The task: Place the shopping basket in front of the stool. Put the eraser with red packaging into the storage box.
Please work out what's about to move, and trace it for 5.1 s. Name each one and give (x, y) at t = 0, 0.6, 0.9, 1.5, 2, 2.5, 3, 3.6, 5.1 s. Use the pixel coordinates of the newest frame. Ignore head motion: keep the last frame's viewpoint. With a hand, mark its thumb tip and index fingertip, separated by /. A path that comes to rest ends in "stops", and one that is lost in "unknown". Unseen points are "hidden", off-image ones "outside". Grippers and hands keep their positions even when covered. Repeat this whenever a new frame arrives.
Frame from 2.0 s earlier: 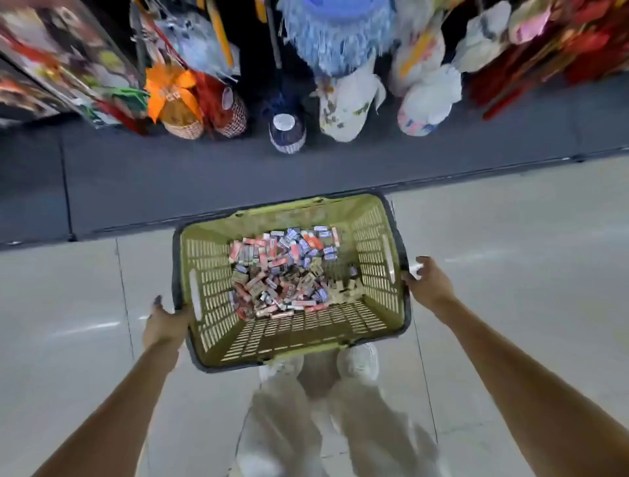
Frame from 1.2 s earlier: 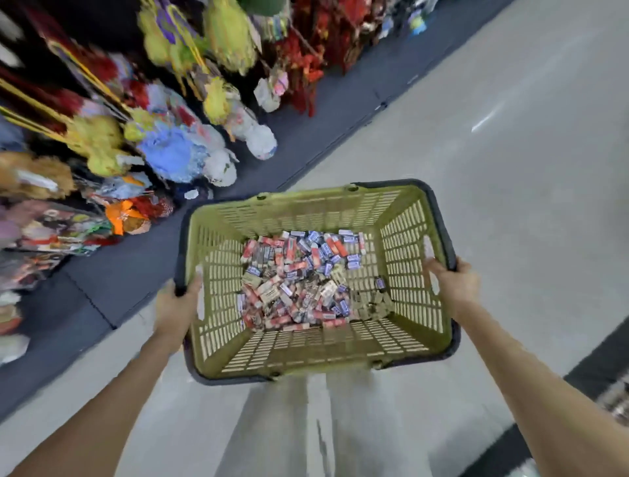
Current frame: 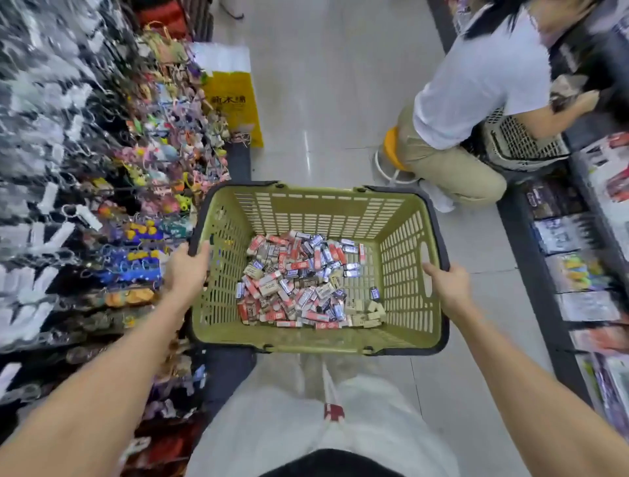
green shopping basket: (316, 269) (331, 55) outside outside outside outside outside outside outside
left hand: (206, 238)/(204, 253) (252, 34)/(249, 48) outside outside outside outside outside outside outside
right hand: (423, 263)/(426, 266) (414, 74)/(415, 75) (410, 14)/(411, 11) outside outside outside outside outside outside

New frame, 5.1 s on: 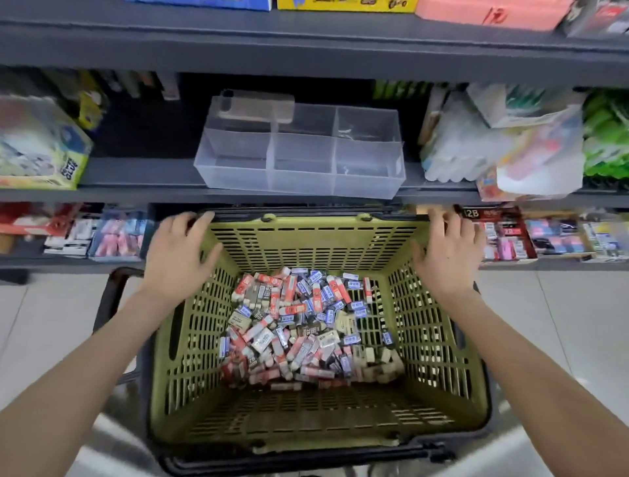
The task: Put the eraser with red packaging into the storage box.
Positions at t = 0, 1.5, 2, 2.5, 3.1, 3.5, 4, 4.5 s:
left hand: (217, 243)/(203, 216) (229, 255)/(217, 217) (302, 272)/(302, 268) (267, 266)/(263, 271) (247, 247)/(251, 264) (239, 258)/(234, 252) (249, 259)/(241, 260) (275, 275)/(274, 267)
right hand: (419, 243)/(438, 218) (320, 296)/(326, 276) (289, 293)/(292, 284) (312, 301)/(324, 311) (282, 290)/(297, 284) (286, 284)/(298, 295) (284, 285)/(292, 295) (271, 281)/(265, 268)

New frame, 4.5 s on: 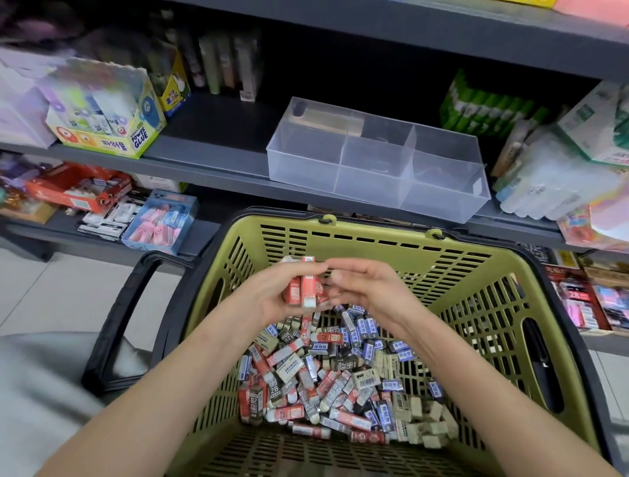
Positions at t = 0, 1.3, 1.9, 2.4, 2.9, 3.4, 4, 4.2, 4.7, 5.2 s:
clear divided storage box: (377, 160) (377, 160) (377, 160) (393, 181) (398, 175) stops
red-sleeved eraser: hidden (350, 271) (374, 183) (410, 203) (327, 145) (301, 169) hidden hidden hidden hidden
red-sleeved eraser: hidden (331, 264) (330, 173) (274, 132) (282, 140) (284, 133) (374, 123) (383, 162) (363, 174) (362, 175)
red-sleeved eraser: hidden hidden hidden hidden hidden hidden (288, 159) (303, 151) (317, 154) (317, 151)
left hand: (334, 276)/(327, 272) (336, 266)/(321, 257) (338, 186)/(322, 164) (276, 137)/(264, 126) (285, 139)/(276, 140) (294, 140)/(280, 136) (305, 123)/(288, 125) (311, 104)/(306, 127) (328, 107)/(321, 128) (315, 99)/(321, 134)
right hand: (328, 283)/(320, 268) (326, 267)/(323, 263) (363, 157)/(355, 175) (407, 169)/(407, 195) (326, 135)/(335, 128) (309, 168)/(302, 158) (370, 114)/(372, 120) (377, 154)/(387, 165) (363, 178)/(373, 172) (323, 134)/(325, 135)

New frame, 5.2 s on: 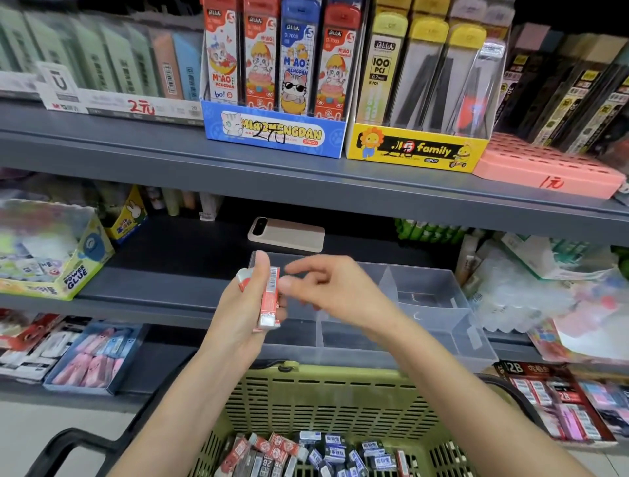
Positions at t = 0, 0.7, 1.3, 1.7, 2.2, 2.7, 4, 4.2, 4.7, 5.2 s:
red-sleeved eraser: (269, 297) (352, 287) (332, 299) stops
red-sleeved eraser: hidden (263, 300) (265, 299) (277, 301) (355, 280) (342, 304) stops
red-sleeved eraser: hidden hidden (253, 310) (258, 311) (251, 303) (244, 296) (268, 295) stops
red-sleeved eraser: hidden hidden hidden hidden hidden (257, 285) (223, 272) (230, 278) (281, 295) (277, 296)
red-sleeved eraser: hidden hidden hidden hidden hidden (231, 289) (213, 279) (216, 280) (204, 273) (214, 276)
left hand: (264, 249)/(275, 273) (256, 250)/(266, 265) (253, 253)/(267, 271) (286, 287)/(286, 269) (233, 258)/(241, 262) (256, 268)/(265, 272) (220, 262)/(233, 258) (225, 261)/(244, 258) (203, 258)/(217, 247) (215, 269)/(219, 259)
right hand: (274, 283)/(277, 278) (348, 285)/(364, 287) (340, 292)/(349, 299) (275, 277)/(277, 299) (352, 268)/(358, 262) (360, 275)/(362, 284) (273, 274)/(279, 282) (231, 258)/(223, 252) (281, 281)/(282, 283) (284, 274)/(278, 271)

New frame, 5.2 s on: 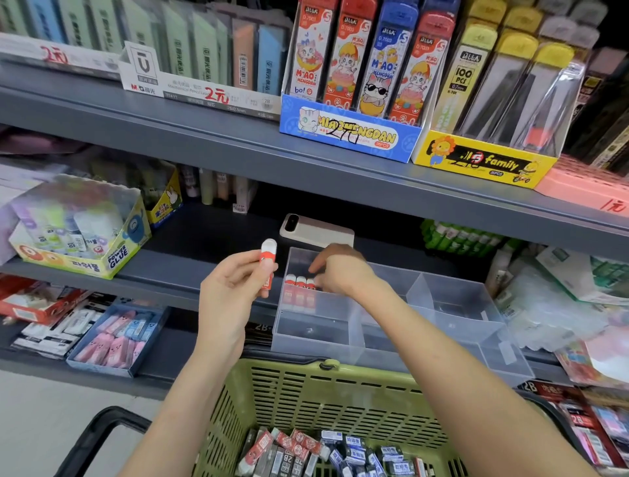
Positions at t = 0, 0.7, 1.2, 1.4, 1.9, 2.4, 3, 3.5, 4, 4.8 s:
red-sleeved eraser: (266, 268) (327, 292) (322, 297) stops
bunch of red-sleeved erasers: hidden hidden hidden hidden hidden hidden (313, 444) (264, 441) outside outside
left hand: (270, 261)/(272, 251) (299, 284)/(281, 257) (298, 285)/(286, 261) (297, 285)/(286, 262) (269, 311)/(270, 298) (277, 418)/(289, 418) (304, 423)/(298, 413) (269, 413)/(285, 396) (335, 449)/(311, 454) outside
right hand: (319, 272)/(312, 269) (327, 277)/(325, 272) (325, 282)/(318, 279) (324, 282)/(317, 279) (331, 409)/(328, 398) (323, 459)/(306, 431) (307, 455)/(318, 438) outside outside outside

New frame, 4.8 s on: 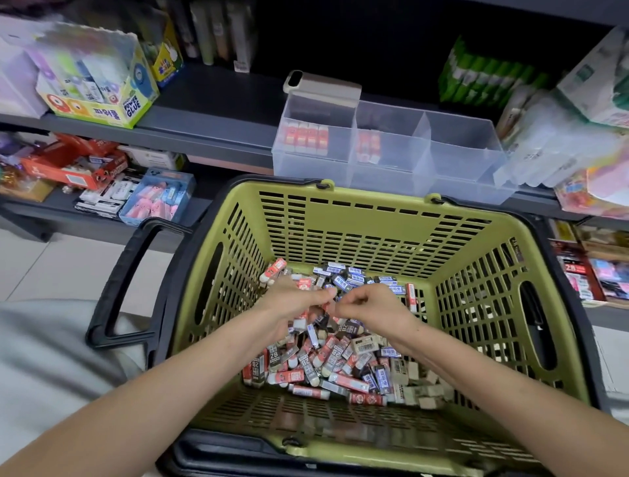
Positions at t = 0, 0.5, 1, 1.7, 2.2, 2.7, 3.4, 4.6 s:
bunch of red-sleeved erasers: (300, 292) (281, 262) (291, 262) (310, 286) (302, 264) (303, 263) (309, 266) (281, 145)
red-sleeved eraser: hidden hidden hidden hidden hidden hidden (365, 243) (393, 114)
left hand: (338, 291)/(306, 286) (303, 247)/(301, 247) (315, 247)/(314, 245) (338, 267)/(333, 266) (322, 240)/(318, 245) (326, 239)/(321, 242) (332, 234)/(322, 235) (299, 120)/(298, 111)
right hand: (322, 305)/(331, 314) (332, 332)/(332, 318) (332, 358)/(323, 340) (332, 293)/(331, 276) (337, 386)/(345, 339) (342, 384)/(348, 369) (340, 262)/(344, 266) (384, 119)/(382, 122)

